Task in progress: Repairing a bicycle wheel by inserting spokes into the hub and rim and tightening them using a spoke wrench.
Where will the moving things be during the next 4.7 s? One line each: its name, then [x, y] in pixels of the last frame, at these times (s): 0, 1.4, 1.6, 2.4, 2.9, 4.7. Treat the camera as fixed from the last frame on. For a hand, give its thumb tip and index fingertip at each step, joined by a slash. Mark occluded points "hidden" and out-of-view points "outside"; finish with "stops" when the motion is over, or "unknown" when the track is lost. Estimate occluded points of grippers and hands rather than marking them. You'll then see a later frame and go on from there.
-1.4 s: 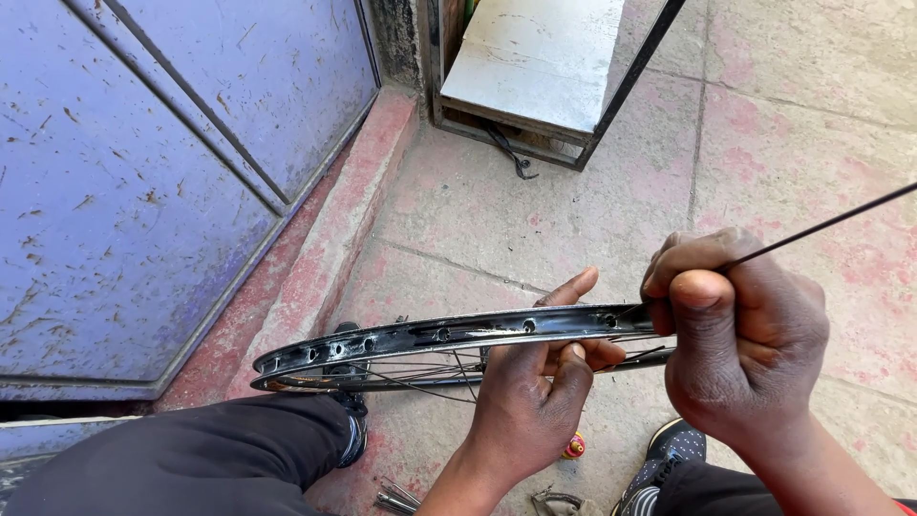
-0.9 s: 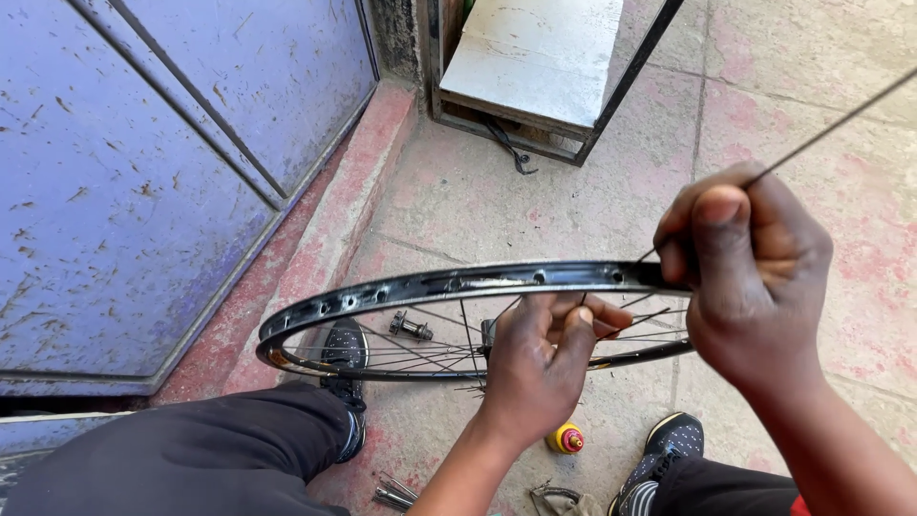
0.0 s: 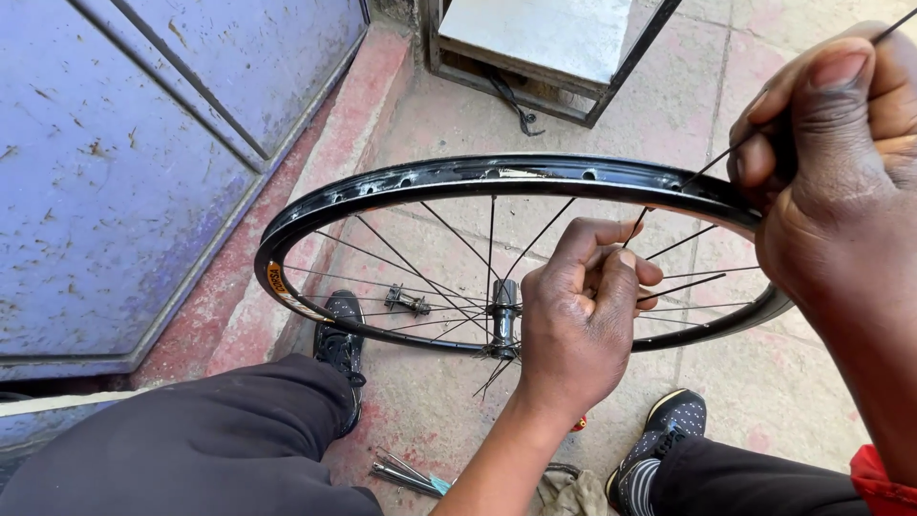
black bicycle wheel: [509, 272] [500, 270] [498, 271] [503, 271] [503, 269] [519, 358]
loose black spoke: [802, 100] [764, 101] [761, 103] [765, 119] [765, 130] [746, 418]
left hand: [626, 265]/[640, 236] [612, 255]/[633, 231] [614, 253]/[634, 230] [638, 253]/[656, 200] [630, 244]/[658, 201] unknown
right hand: [848, 54]/[781, 102] [823, 33]/[762, 85] [824, 27]/[765, 85] [827, 57]/[783, 100] [842, 80]/[795, 100] [782, 419]/[780, 449]

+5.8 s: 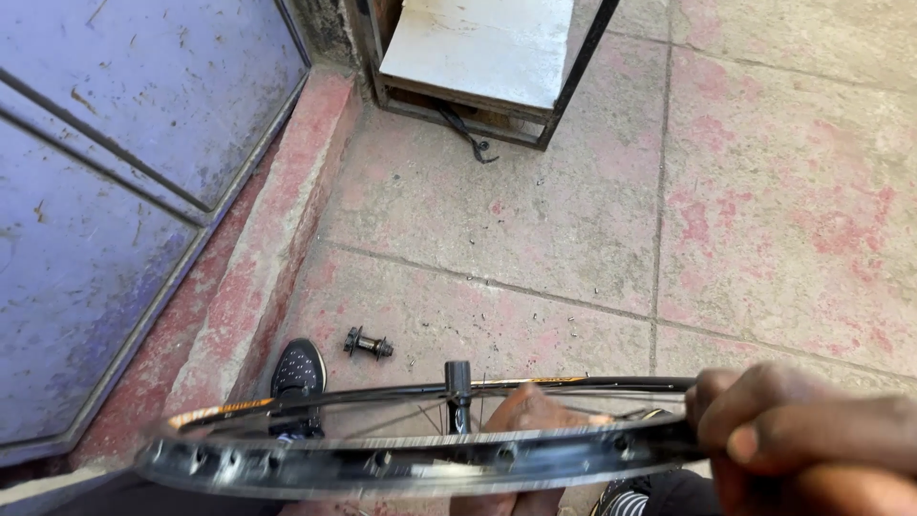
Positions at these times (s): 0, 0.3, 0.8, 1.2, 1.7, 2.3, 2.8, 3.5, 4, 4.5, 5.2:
black bicycle wheel: [456, 437] [444, 364] [444, 342] [448, 313] [456, 304] [456, 322] [447, 342] [447, 316] [444, 322] [429, 374] [432, 459]
loose black spoke: [717, 375] [729, 319] [746, 235] [771, 206] [788, 196] [791, 224] [745, 236] [745, 196] [694, 164] [753, 190] [742, 293]
left hand: [595, 440]/[594, 437] [577, 377]/[603, 364] [598, 315]/[598, 303] [597, 297]/[593, 285] [591, 295]/[592, 274] [606, 306]/[592, 303] [604, 317]/[633, 309] [596, 309]/[585, 270] [564, 306]/[539, 246] [526, 329]/[522, 293] [493, 455]/[483, 394]
right hand: [734, 431]/[762, 445] [820, 311]/[757, 289] [775, 201]/[789, 208] [718, 254]/[769, 227] [766, 243]/[777, 248] [835, 309]/[770, 283] [772, 245]/[772, 217] [761, 214]/[789, 192] [775, 116]/[705, 147] [721, 204]/[644, 230] [697, 319]/[623, 351]

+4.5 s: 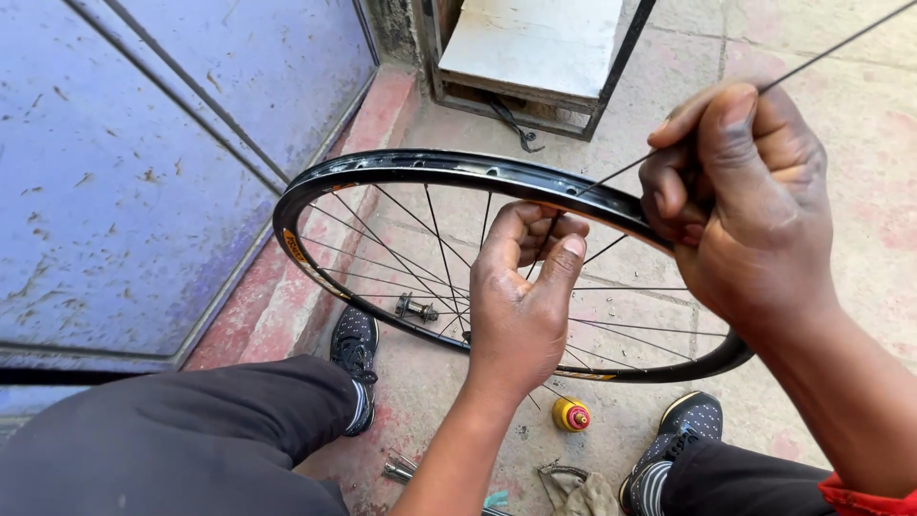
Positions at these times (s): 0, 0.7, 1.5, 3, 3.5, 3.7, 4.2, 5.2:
black bicycle wheel: [494, 272] [499, 316] [529, 283] [508, 275] [527, 274] [529, 272] [528, 264] [514, 275]
loose black spoke: [759, 92] [748, 167] [776, 89] [606, 77] [493, 84] [524, 117] [529, 115] hidden
left hand: [575, 248]/[573, 220] [547, 315]/[543, 253] [543, 275]/[537, 219] [549, 236]/[536, 228] [522, 185]/[520, 187] [530, 181]/[536, 173] [529, 169]/[540, 155] [520, 131]/[510, 129]
right hand: [732, 102]/[675, 141] [712, 188]/[655, 231] [692, 131]/[651, 184] [530, 205]/[540, 230] [540, 136]/[548, 89] [518, 94]/[533, 97] [529, 71]/[512, 94] [564, 154]/[557, 181]

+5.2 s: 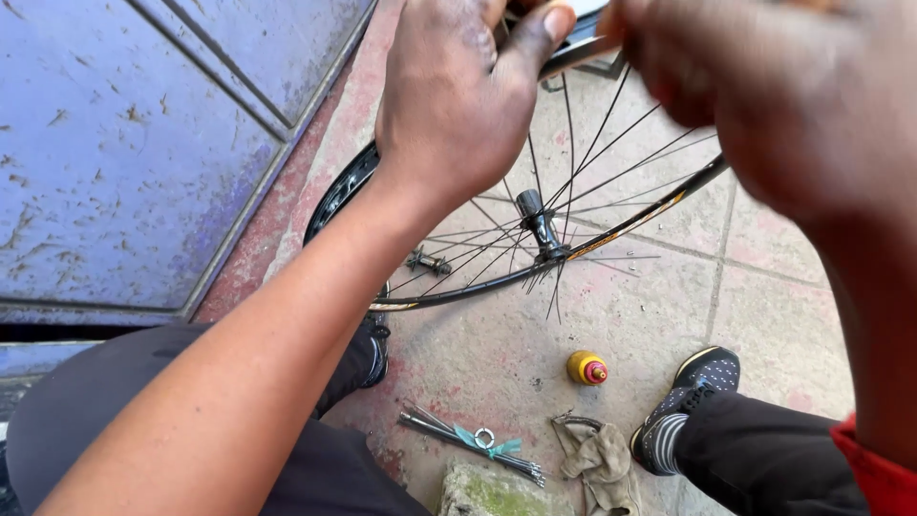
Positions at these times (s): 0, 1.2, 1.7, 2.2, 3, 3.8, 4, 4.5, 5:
black bicycle wheel: [542, 201] [483, 198] [486, 167] [504, 160] [506, 158] [504, 161] stops
round silver spoke wrench: [484, 439] hidden hidden [456, 308] [515, 242] [496, 235] [501, 236] [485, 207] [492, 198]
left hand: [553, 13]/[540, 13] [506, 28]/[515, 20] [506, 16]/[490, 28] [504, 10]/[486, 26] [500, 8]/[493, 19] [501, 9]/[491, 24] [499, 7]/[489, 23] stops
right hand: [607, 43]/[596, 83] [489, 429]/[489, 407] [509, 457]/[512, 451] [489, 323]/[457, 320] [545, 326]/[531, 231] [561, 302]/[529, 222] [559, 307]/[534, 226] [573, 226]/[532, 193] [551, 272]/[540, 190]

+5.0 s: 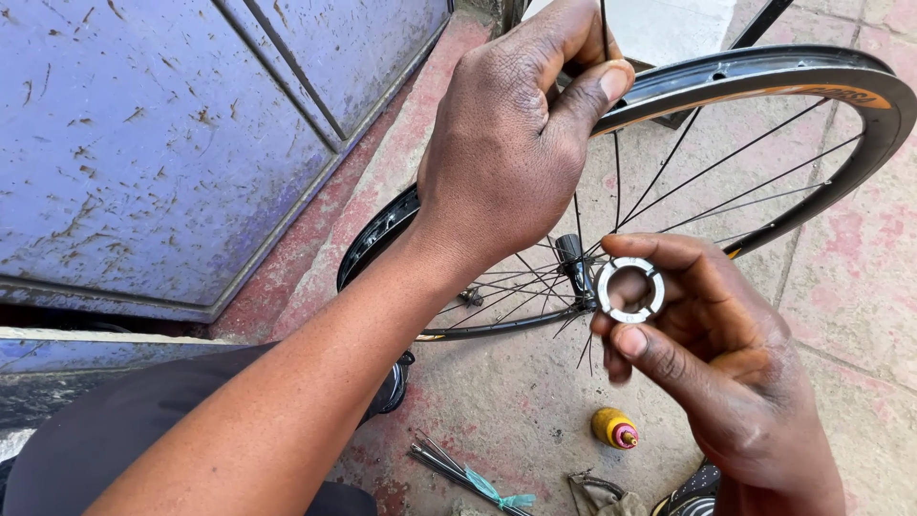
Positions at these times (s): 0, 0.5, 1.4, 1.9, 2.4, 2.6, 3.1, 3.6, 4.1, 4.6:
loose black spoke: [605, 29] [605, 30] [605, 25] [597, 20] [609, 16] [609, 14] [610, 4] [628, 5] [622, 9] [622, 10]
round silver spoke wrench: [630, 290] [642, 168] [619, 141] [617, 137] [617, 137] [626, 142] [626, 146] [635, 134] [628, 149] [632, 146]
left hand: [614, 71]/[600, 88] [619, 76]/[607, 85] [619, 66]/[609, 80] [612, 61]/[605, 74] [621, 60]/[608, 72] [622, 66]/[607, 75] [618, 61]/[593, 83] [627, 59]/[610, 70] [631, 63]/[609, 78] [633, 59]/[614, 72]
right hand: [617, 335]/[612, 247] [631, 190]/[653, 138] [616, 172]/[616, 122] [602, 158]/[617, 112] [631, 160]/[623, 124] [602, 158]/[641, 136] [595, 150]/[675, 127] [622, 161]/[644, 131] [604, 152]/[669, 153] [609, 169]/[641, 134]

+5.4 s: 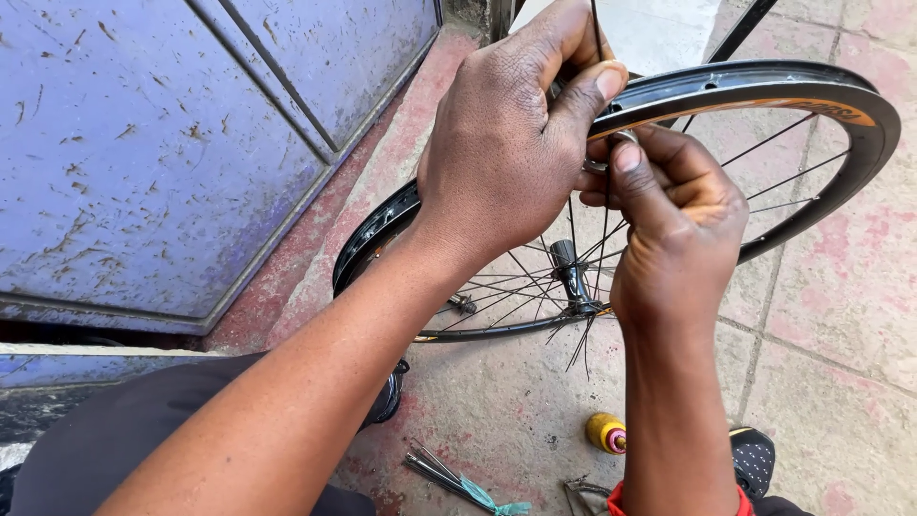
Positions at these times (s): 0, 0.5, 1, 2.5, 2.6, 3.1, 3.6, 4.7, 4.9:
black bicycle wheel: [582, 226] [583, 226] [586, 231] [595, 262] [601, 262] [626, 270] [600, 281] stops
loose black spoke: [596, 32] [600, 20] [615, 18] [617, 33] [615, 30] [662, 29] hidden [908, 184] [900, 186]
round silver spoke wrench: [612, 152] [617, 156] [632, 151] [656, 232] [693, 259] hidden hidden hidden hidden
left hand: [605, 76]/[584, 88] [608, 70]/[591, 86] [627, 64]/[601, 90] [633, 72]/[616, 90] [643, 68]/[630, 81] [700, 98]/[682, 111] [704, 186]/[680, 138] [563, 232]/[565, 240] [578, 305]/[563, 253]
right hand: [620, 154]/[620, 132] [592, 155]/[661, 165] [598, 165]/[642, 153] [653, 206]/[708, 204] [702, 227]/[726, 216] [906, 219]/outside outside/[885, 67] outside/[826, 106] [897, 70]/[823, 112]

